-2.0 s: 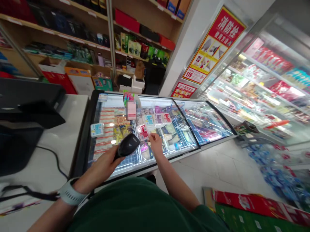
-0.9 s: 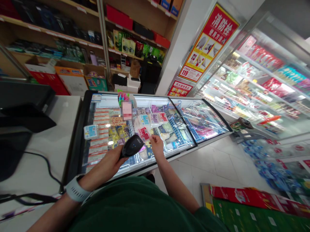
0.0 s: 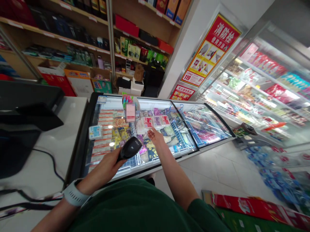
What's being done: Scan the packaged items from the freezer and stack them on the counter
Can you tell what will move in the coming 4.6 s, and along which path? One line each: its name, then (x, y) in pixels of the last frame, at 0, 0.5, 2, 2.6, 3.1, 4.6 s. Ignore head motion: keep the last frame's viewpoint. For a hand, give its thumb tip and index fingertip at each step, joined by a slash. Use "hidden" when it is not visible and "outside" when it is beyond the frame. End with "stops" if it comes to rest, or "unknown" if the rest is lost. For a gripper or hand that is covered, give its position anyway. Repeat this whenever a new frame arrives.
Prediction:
black handheld barcode scanner: (130, 148) (128, 147) (23, 195) (61, 169) (116, 152) (133, 151)
white packet with blue label: (95, 132) (95, 132) (88, 131) (108, 130) (136, 137) (148, 140)
left hand: (127, 158)/(128, 149) (125, 156)/(125, 148) (27, 208)/(29, 200) (60, 183)/(61, 176) (112, 163)/(113, 154) (129, 161)/(131, 153)
right hand: (152, 127)/(152, 130) (151, 128)/(151, 131) (90, 137)/(97, 136) (114, 133)/(115, 133) (143, 138)/(143, 138) (154, 142)/(154, 141)

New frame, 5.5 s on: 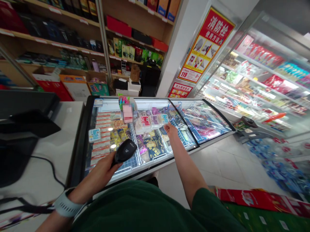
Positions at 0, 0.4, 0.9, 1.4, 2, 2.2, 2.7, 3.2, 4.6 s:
black handheld barcode scanner: (125, 151) (124, 150) (119, 150) (86, 162) (44, 180) (38, 181) (52, 173) (94, 158) (129, 152)
white packet with blue label: (94, 135) (94, 135) (94, 135) (94, 135) (93, 134) (93, 134) (98, 134) (120, 138) (143, 139)
left hand: (123, 162)/(122, 156) (121, 160)/(121, 154) (116, 161)/(117, 153) (84, 174)/(86, 165) (43, 192)/(47, 186) (38, 194)/(41, 189) (51, 186)/(55, 181) (91, 172)/(93, 162) (126, 162)/(126, 156)
right hand: (169, 121)/(169, 125) (170, 120)/(168, 125) (154, 138)/(153, 141) (117, 139)/(117, 143) (83, 141)/(101, 133) (84, 142)/(99, 133) (94, 142)/(104, 133) (120, 145)/(125, 135) (143, 147)/(149, 138)

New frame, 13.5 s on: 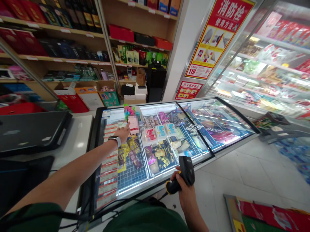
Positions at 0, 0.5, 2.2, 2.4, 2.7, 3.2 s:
black handheld barcode scanner: (186, 172) (199, 164) (191, 155) (191, 157) (191, 160) (183, 160)
white packet with red label: (150, 135) (150, 135) (150, 135) (150, 135) (150, 135) (144, 141)
left hand: (127, 138)/(130, 132) (137, 165)/(137, 165) (145, 152)/(140, 156) (153, 143)/(147, 147) (153, 141)/(147, 144) (142, 146)/(139, 148)
right hand: (178, 175)/(178, 169) (193, 165)/(193, 163) (186, 160)/(184, 159) (186, 162)/(185, 159) (185, 164)/(184, 164) (180, 169)/(179, 164)

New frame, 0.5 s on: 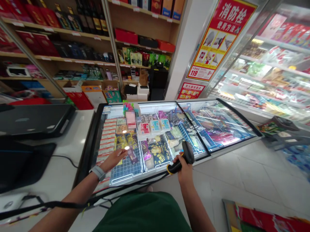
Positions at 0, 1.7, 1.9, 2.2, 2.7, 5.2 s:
black handheld barcode scanner: (186, 155) (178, 145) (179, 147) (178, 150) (171, 150) (152, 157)
white packet with red label: (144, 128) (144, 128) (144, 128) (144, 128) (137, 132) (105, 140)
left hand: (128, 153)/(129, 154) (136, 141)/(132, 146) (145, 134)/(140, 138) (146, 133)/(140, 136) (134, 136)/(131, 139) (104, 144)/(101, 145)
right hand: (180, 155)/(181, 154) (172, 149)/(172, 149) (173, 151)/(174, 149) (172, 154)/(173, 154) (167, 158)/(168, 154) (155, 166)/(153, 160)

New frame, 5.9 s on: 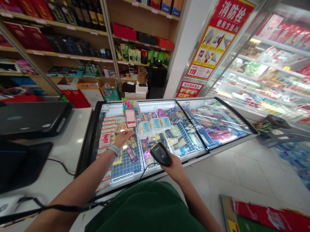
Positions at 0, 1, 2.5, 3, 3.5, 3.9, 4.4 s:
black handheld barcode scanner: (161, 155) (168, 152) (150, 151) (152, 152) (154, 149) stops
white packet with blue label: (145, 126) (142, 130) (104, 138) stops
left hand: (133, 130)/(131, 135) (137, 134)/(135, 135) (102, 141)/(103, 145) unknown
right hand: (163, 164)/(162, 158) (167, 161)/(168, 156) (153, 160)/(151, 150) (154, 160)/(153, 150) (155, 158)/(156, 151) (160, 156)/(157, 149) (162, 157)/(158, 148)

